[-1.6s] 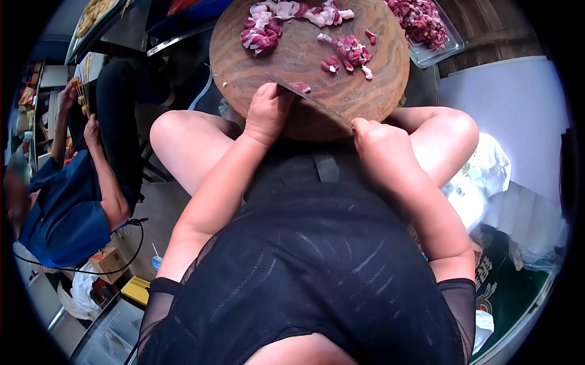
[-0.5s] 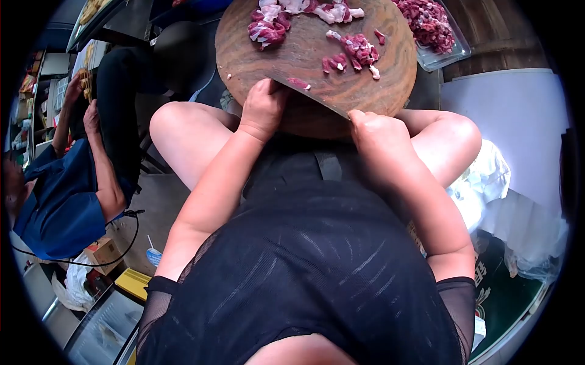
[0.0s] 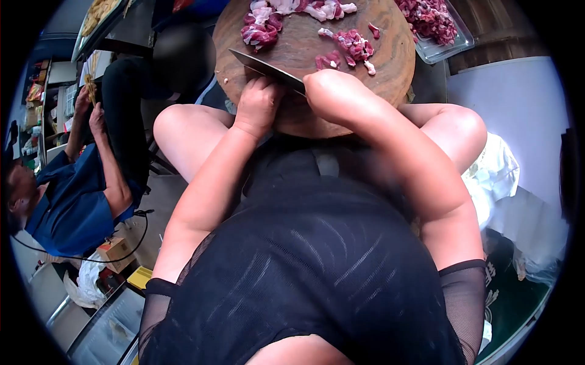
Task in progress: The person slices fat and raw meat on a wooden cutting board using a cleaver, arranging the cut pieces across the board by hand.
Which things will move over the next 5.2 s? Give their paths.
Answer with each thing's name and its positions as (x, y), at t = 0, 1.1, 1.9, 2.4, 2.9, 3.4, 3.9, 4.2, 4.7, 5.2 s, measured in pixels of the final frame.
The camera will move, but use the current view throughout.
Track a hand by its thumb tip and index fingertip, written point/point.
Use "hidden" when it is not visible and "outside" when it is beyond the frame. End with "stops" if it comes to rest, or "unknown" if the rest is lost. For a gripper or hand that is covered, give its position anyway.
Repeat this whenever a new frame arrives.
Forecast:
steel cleaver: (269, 71) (358, 71) (359, 70) (354, 74) (298, 86) (296, 80) (262, 70) (285, 73) (269, 86) (346, 71)
strip of raw meat: hidden (271, 42) (320, 88) (294, 88) (302, 81) (297, 89) (290, 90) (286, 90) (287, 86) hidden
left hand: (280, 93)/(285, 88) (266, 34)/(267, 30) (310, 90)/(310, 85) (262, 106)/(267, 98) (294, 96)/(303, 86) (287, 98)/(292, 89) (285, 101)/(294, 90) (270, 96)/(273, 84) (278, 99)/(285, 91) (285, 76)/(288, 70)
right hand: (312, 93)/(316, 95) (387, 104)/(391, 107) (386, 104)/(391, 105) (384, 115)/(388, 115) (347, 121)/(349, 121) (342, 114)/(349, 114) (306, 92)/(308, 92) (331, 108)/(334, 100) (318, 117)/(320, 117) (381, 99)/(385, 99)

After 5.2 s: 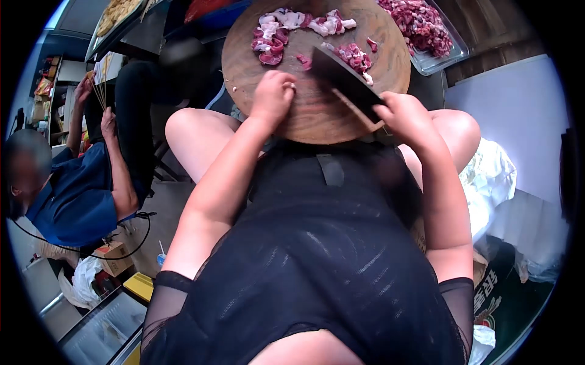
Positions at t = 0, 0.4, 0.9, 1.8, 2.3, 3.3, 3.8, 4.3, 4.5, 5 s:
steel cleaver: (345, 81) (331, 105) (356, 78) (315, 104) (300, 89) (299, 107) (278, 93) (333, 101) (338, 88) (351, 79)
strip of raw meat: (271, 57) (275, 51) (305, 64) (314, 99) (301, 102) (301, 103) hidden hidden hidden hidden
strip of raw meat: hidden hidden hidden (270, 60) (270, 60) (270, 60) (270, 60) (275, 60) (266, 72) (318, 98)
left hand: (289, 86)/(292, 80) (278, 57)/(273, 51) (304, 70)/(303, 67) (303, 108)/(312, 99) (284, 107)/(288, 100) (290, 111)/(297, 103) (290, 109)/(292, 104) (274, 61)/(275, 56) (265, 72)/(263, 67) (317, 99)/(310, 72)
right hand: (377, 106)/(382, 107) (365, 132)/(371, 135) (380, 110)/(384, 115) (355, 132)/(356, 132) (344, 118)/(347, 114) (343, 133)/(346, 135) (321, 114)/(327, 116) (370, 131)/(376, 132) (369, 115)/(374, 120) (375, 109)/(379, 113)

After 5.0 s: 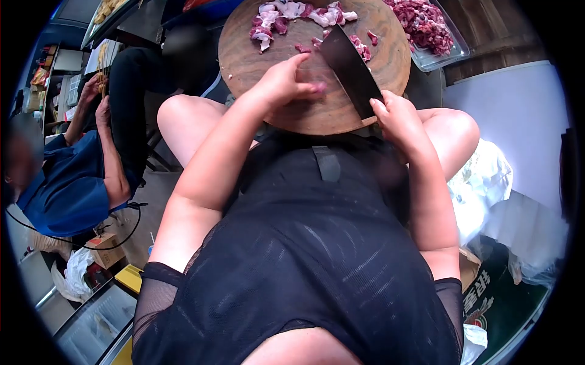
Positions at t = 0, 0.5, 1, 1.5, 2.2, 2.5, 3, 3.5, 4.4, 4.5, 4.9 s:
steel cleaver: (350, 70) (332, 80) (313, 96) (306, 51) (283, 47) (296, 80) (265, 69) (353, 62) (346, 60) (347, 60) (348, 65)
strip of raw meat: (316, 89) (303, 89) (313, 86) (297, 87) (298, 90) (289, 88) (288, 81) hidden hidden hidden hidden
strip of raw meat: hidden hidden hidden hidden hidden hidden hidden hidden (282, 22) (279, 25) (297, 48)
left hand: (315, 89)/(309, 62) (287, 86)/(284, 75) (303, 98)/(310, 89) (281, 88)/(283, 78) (292, 93)/(293, 85) (281, 93)/(281, 80) (284, 91)/(286, 84) (287, 52)/(304, 41) (278, 24)/(277, 21) (276, 27)/(276, 29) (286, 43)/(287, 44)
right hand: (374, 101)/(378, 105) (355, 109)/(359, 120) (354, 130)/(356, 131) (341, 90)/(343, 87) (320, 83)/(320, 84) (337, 115)/(338, 112) (304, 98)/(305, 98) (382, 101)/(383, 99) (371, 97)/(375, 100) stops

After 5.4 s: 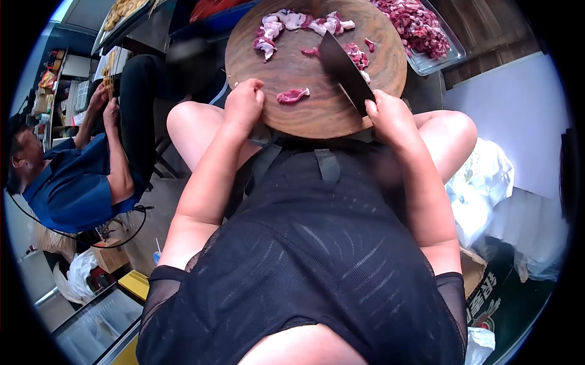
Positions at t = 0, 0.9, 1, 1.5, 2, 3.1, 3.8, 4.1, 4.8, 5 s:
steel cleaver: (346, 71) (343, 74) (336, 81) (308, 95) (273, 77) (270, 80) (298, 93) (280, 85) (333, 93) (339, 80)
strip of raw meat: (292, 96) (307, 92) (302, 91) (307, 88) (301, 83) (293, 86) (291, 97) (294, 92) hidden hidden
left hand: (260, 88)/(259, 85) (312, 117)/(315, 101) (299, 110)/(304, 97) (300, 101)/(305, 93) (299, 102)/(307, 93) (291, 102)/(300, 93) (285, 99)/(287, 96) (285, 97)/(289, 88) (270, 39)/(277, 32) (259, 51)/(258, 46)
right hand: (369, 100)/(374, 102) (368, 109)/(372, 110) (367, 119)/(370, 119) (358, 124)/(355, 114) (319, 97)/(319, 97) (316, 102)/(316, 102) (335, 124)/(338, 123) (320, 115)/(322, 116) (370, 121)/(371, 121) (373, 112)/(376, 113)

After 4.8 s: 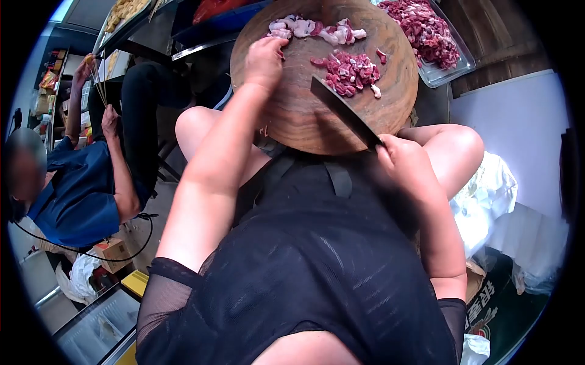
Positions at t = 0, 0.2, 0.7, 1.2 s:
steel cleaver: (345, 111) (351, 98) (357, 95) (342, 100)
fatty strip of raw meat: (279, 54) (274, 59) (289, 69) (313, 103)
left hand: (278, 48)/(286, 40) (267, 60)/(266, 54) (287, 61)/(288, 54) (305, 102)/(300, 94)
right hand: (382, 143)/(383, 142) (385, 133)/(387, 134) (388, 129)/(391, 134) (370, 139)/(371, 140)

